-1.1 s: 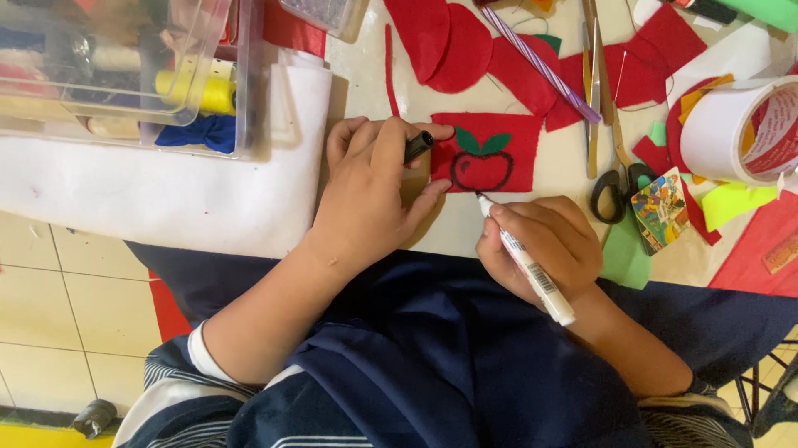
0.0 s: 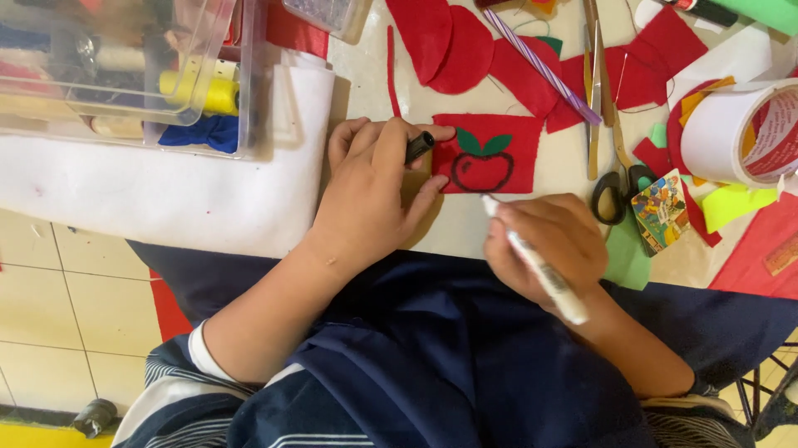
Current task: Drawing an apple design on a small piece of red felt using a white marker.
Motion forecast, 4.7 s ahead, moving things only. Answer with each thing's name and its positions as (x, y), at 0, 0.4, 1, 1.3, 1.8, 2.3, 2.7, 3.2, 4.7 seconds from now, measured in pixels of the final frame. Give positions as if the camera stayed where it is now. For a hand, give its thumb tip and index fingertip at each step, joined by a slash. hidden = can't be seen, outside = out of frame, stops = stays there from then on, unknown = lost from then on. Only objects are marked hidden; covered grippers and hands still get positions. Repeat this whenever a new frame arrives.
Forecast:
white marker: (536, 261) (505, 250) (651, 238) (622, 286) (572, 373) (761, 424) (543, 172) (551, 167) (742, 333)
black marker cap: (418, 146) (417, 147) (437, 210) (461, 227) (454, 325) hidden hidden hidden hidden
red felt piece with apple drawing: (486, 153) (486, 153) (486, 153) (486, 153) (486, 153) (486, 153) (486, 153) (475, 193) (461, 238)
left hand: (439, 181)/(417, 166) (440, 182)/(413, 171) (463, 221)/(439, 205) (478, 234)/(455, 206) (471, 345)/(462, 324) (491, 333)/(488, 203) (440, 140)/(441, 92) (425, 180)/(432, 144) (392, 63)/(398, 31)
right hand: (495, 214)/(503, 208) (468, 212)/(479, 202) (610, 240)/(612, 195) (555, 268)/(559, 247) (482, 360)/(489, 342) (667, 384)/(680, 366) (528, 191)/(552, 141) (514, 215)/(537, 148) (724, 273)/(705, 294)

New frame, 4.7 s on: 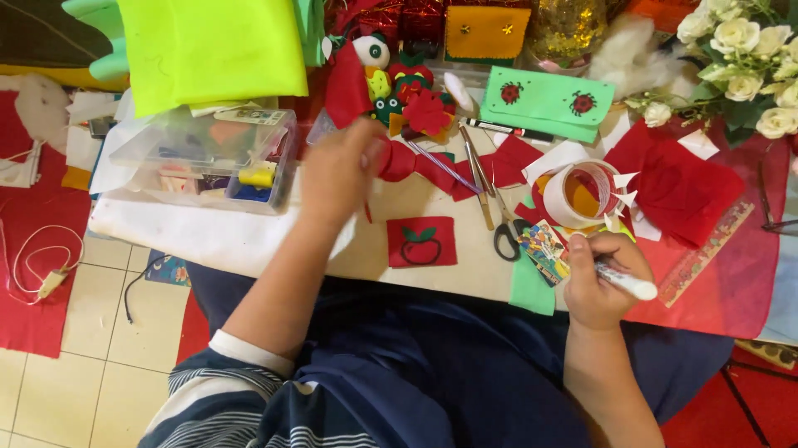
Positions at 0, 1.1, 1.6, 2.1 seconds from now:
white marker: (614, 276) (587, 251) (534, 261) (589, 253)
small clear plastic pin box: (322, 128) hidden (485, 246) (558, 264)
left hand: (378, 149)/(379, 134) (348, 138)/(315, 118) (471, 272)/(464, 220) (532, 270)/(521, 235)
right hand: (579, 235)/(583, 257) (555, 219)/(559, 238) (477, 276)/(493, 194) (523, 270)/(536, 225)

